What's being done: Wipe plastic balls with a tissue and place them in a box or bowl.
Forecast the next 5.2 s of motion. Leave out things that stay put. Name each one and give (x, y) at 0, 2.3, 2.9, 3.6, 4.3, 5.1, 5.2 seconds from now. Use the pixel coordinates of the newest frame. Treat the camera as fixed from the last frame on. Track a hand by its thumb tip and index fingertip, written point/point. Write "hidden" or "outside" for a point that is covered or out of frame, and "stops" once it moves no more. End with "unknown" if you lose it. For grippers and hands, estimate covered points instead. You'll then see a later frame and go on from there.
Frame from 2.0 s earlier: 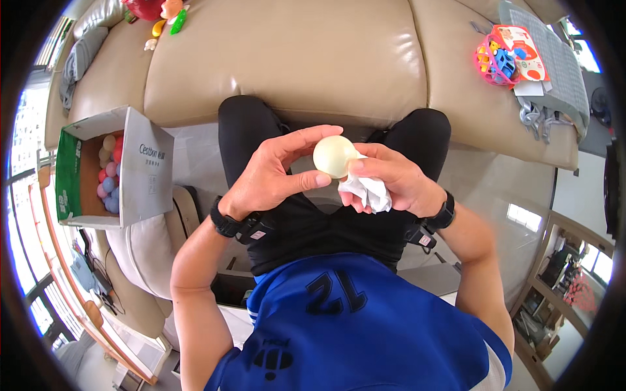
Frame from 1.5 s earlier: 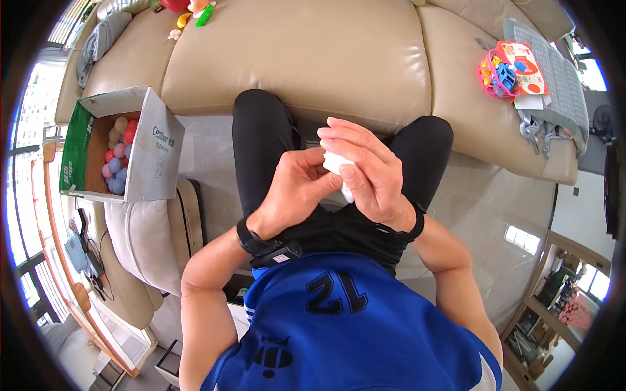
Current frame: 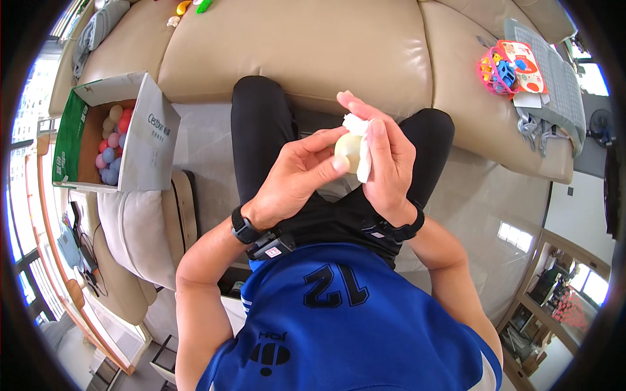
cream plastic ball: (349, 152) (349, 179) (83, 154) hidden hidden hidden hidden
light blue plastic ball: hidden hidden outside outside (414, 9) (322, 155) (329, 154)
white tissue: (361, 147) (354, 165) (395, 145) (442, 25) (433, 29) (383, 152) (392, 136)
left hand: (344, 158)/(354, 131) (328, 188)/(343, 169) (109, 153)/(123, 120) (237, 116)/(245, 114) (243, 117)/(250, 117) (312, 162)/(319, 133) (317, 157)/(326, 137)
right hand: (379, 121)/(350, 106) (347, 131)/(315, 143) (393, 109)/(372, 111) (432, 14)/(436, 14) (414, 8)/(416, 19) (396, 119)/(358, 133) (416, 122)/(379, 105)

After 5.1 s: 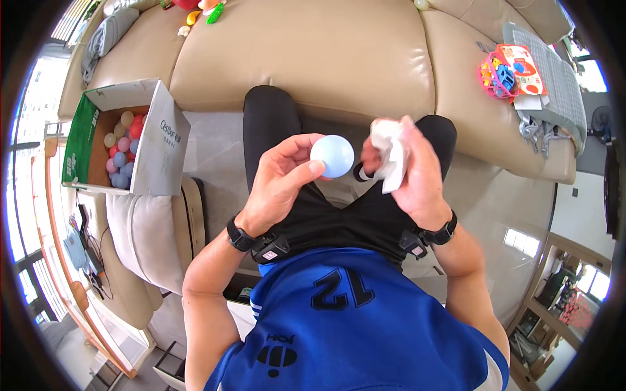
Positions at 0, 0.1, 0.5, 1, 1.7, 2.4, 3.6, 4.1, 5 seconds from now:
light blue plastic ball: (332, 156) (338, 156) (347, 168) (354, 174) (364, 185) (364, 180) (372, 161) (361, 183) hidden
white tissue: (389, 154) (397, 138) (358, 161) (351, 184) (374, 185) (382, 169) (382, 146) (380, 166) (458, 109)
left hand: (322, 164)/(328, 137) (327, 159)/(335, 141) (347, 180)/(346, 147) (339, 184)/(346, 163) (353, 178)/(370, 160) (365, 170)/(380, 163) (359, 167)/(365, 148) (357, 180)/(366, 165) (222, 113)/(239, 103)
right hand: (401, 123)/(366, 137) (419, 125)/(384, 110) (367, 132)/(334, 133) (346, 172)/(335, 153) (382, 171)/(357, 154) (395, 151)/(366, 136) (397, 125)/(371, 119) (392, 139)/(358, 133) (462, 85)/(447, 82)

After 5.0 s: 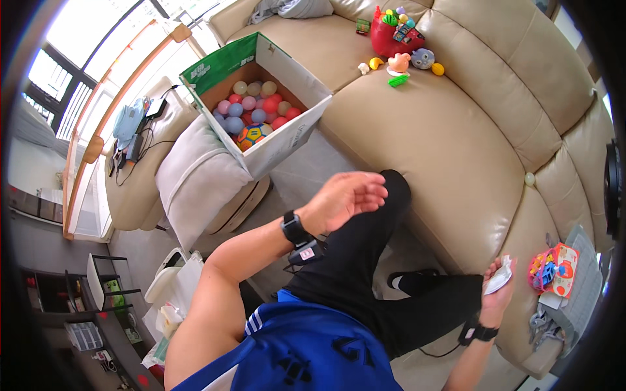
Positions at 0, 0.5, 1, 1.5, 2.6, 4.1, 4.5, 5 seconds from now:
cream plastic ball: (529, 179) (529, 179) (526, 174) (508, 221) (434, 269) hidden (439, 273) (433, 266)
white tissue: (499, 277) (520, 231) (519, 190) (494, 255) (420, 279) (412, 282) (432, 275) (426, 273)
left hand: (361, 171)/(376, 174) (376, 210)/(380, 209) (367, 210)/(371, 209) (389, 221)/(398, 206) (419, 273)/(430, 262) (406, 260)/(411, 260) (416, 276)/(428, 255) (406, 274)/(436, 241)
right hand: (514, 261)/(505, 253) (524, 217)/(524, 214) (520, 180)/(529, 171) (507, 223)/(488, 234) (437, 262)/(433, 243) (425, 266)/(427, 252) (452, 262)/(443, 245) (446, 252)/(436, 238)

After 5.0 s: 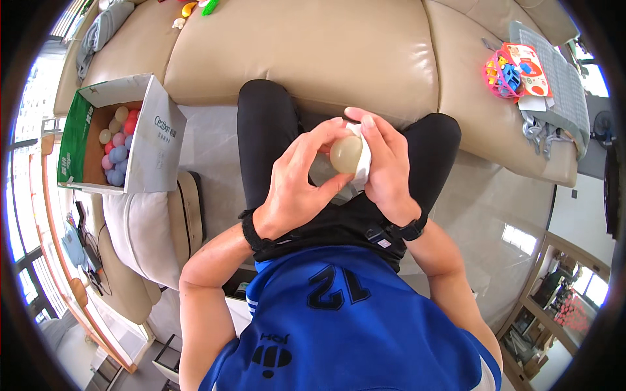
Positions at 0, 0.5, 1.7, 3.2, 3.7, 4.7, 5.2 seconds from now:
cream plastic ball: (346, 154) (360, 172) hidden hidden hidden hidden hidden
white tissue: (362, 159) (381, 170) (398, 161) (421, 148) (473, 114) (485, 16) (502, 28)
red plastic bowl: outside outside outside outside outside (463, 42) (475, 54)
bunch of colorful small toys: outside outside outside outside outside outside (431, 2)
left hand: (341, 174)/(340, 121) (355, 191)/(352, 137) (147, 5)/(144, 15) outside outside (426, 1)/(438, 50) (442, 8)/(453, 63)
right hand: (368, 123)/(347, 115) (374, 122)/(334, 121) (402, 128)/(390, 134) (430, 120)/(413, 124) (471, 94)/(468, 86) (454, 3)/(476, 14) (462, 12)/(493, 24)

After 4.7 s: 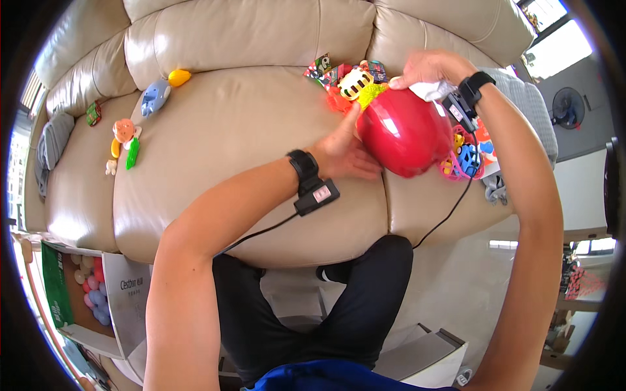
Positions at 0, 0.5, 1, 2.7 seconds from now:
white tissue: (430, 91) (454, 115) (463, 152) (380, 254)
red plastic bowl: (405, 131) (420, 157) (413, 180) (335, 176)
bunch of colorful small toys: (350, 83) (362, 91) stops
left hand: (355, 99)/(378, 149) (375, 123)/(395, 176) (361, 145)/(374, 189) (120, 131)/(119, 130)
right hand: (390, 87)/(418, 89) (402, 113)/(442, 109) (412, 132)/(452, 137) (363, 245)/(375, 234)

